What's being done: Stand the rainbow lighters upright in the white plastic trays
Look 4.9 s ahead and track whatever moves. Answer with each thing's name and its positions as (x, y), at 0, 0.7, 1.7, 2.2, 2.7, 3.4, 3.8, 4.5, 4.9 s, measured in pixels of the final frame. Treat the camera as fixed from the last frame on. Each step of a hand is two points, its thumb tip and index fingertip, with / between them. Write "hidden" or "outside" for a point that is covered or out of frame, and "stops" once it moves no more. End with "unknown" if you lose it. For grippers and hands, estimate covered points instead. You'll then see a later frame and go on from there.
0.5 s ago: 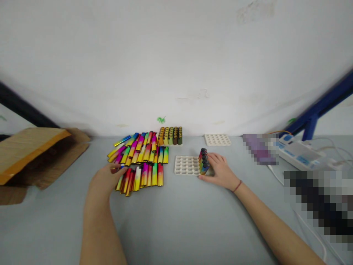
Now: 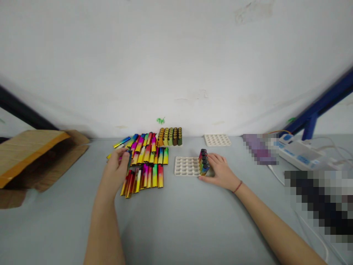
blue and gold lighter: (121, 157) (171, 162) (172, 165) (176, 161) (194, 152) (194, 155) stops
left hand: (129, 153)/(129, 150) (169, 150)/(176, 155) (171, 156)/(174, 169) (176, 152)/(179, 157) (193, 150)/(193, 147) (193, 153)/(195, 150) (195, 155)/(196, 152) (156, 147)/(158, 144) unknown

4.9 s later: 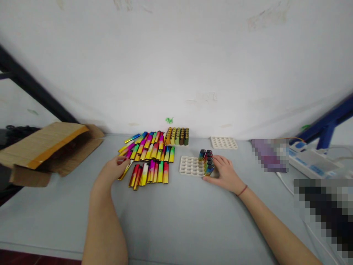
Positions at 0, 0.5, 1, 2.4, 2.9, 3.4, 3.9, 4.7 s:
silver and gold lighter: (125, 172) (124, 175) (124, 168) (172, 163) (171, 163) (170, 161) (170, 158) (199, 158)

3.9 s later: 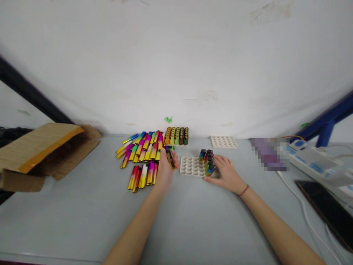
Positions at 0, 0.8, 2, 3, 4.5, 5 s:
silver and gold lighter: (170, 158) (202, 158) stops
red and gold lighter: (133, 177) (133, 177) (133, 177) (129, 170) (180, 161) (177, 160)
left hand: (165, 145)/(173, 154) (202, 160)/(204, 155) (137, 174)/(134, 171) (136, 167)/(133, 170) (179, 150)/(182, 165) (175, 151)/(180, 163)

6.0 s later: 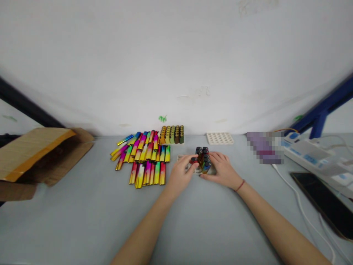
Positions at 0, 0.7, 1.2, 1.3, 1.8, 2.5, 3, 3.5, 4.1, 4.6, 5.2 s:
magenta and gold lighter: (121, 160) (121, 160) (121, 160) (121, 160) (121, 160) (128, 150) (164, 157) (168, 163) (172, 164) (172, 164) (178, 157)
left hand: (196, 163)/(199, 157) (195, 163)/(198, 157) (165, 149)/(168, 144) (149, 147)/(152, 143) (125, 163)/(125, 160) (131, 143)/(131, 147) (159, 147)/(167, 152) (165, 150)/(173, 161) (170, 159)/(175, 169) (170, 157)/(174, 168) (179, 154)/(179, 155)

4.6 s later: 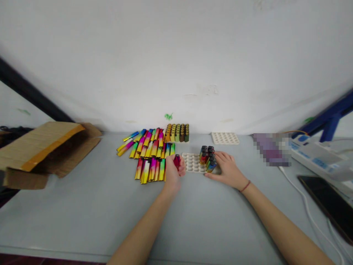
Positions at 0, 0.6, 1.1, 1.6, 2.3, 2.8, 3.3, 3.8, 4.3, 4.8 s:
magenta and gold lighter: (177, 161) (183, 155) (199, 160) (202, 160) stops
red and gold lighter: (138, 169) (138, 169) (138, 169) (138, 169) (138, 169) (135, 164) (156, 160) (184, 154) (178, 160) (178, 162)
left hand: (175, 155)/(180, 165) (185, 152)/(184, 153) (200, 163)/(203, 158) (201, 163)/(203, 157) (139, 157)/(135, 161) (139, 162)/(135, 163) unknown

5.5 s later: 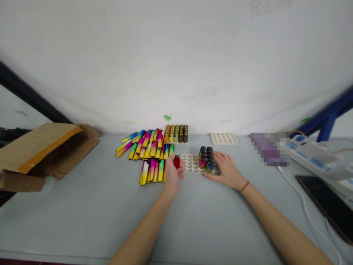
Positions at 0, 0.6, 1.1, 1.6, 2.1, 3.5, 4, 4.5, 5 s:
red and gold lighter: (176, 162) (176, 162) (180, 156) (194, 162) (200, 165) stops
red and gold lighter: (167, 170) (167, 170) (167, 170) (167, 170) (167, 170) (167, 170) (173, 156) (181, 149) (179, 152)
left hand: (175, 152)/(179, 166) (174, 152)/(178, 165) (184, 153)/(184, 152) (197, 164)/(199, 159) (201, 169)/(201, 162) (172, 165)/(165, 166) (171, 155)/(173, 162) (179, 138)/(180, 150) (171, 138)/(179, 150)

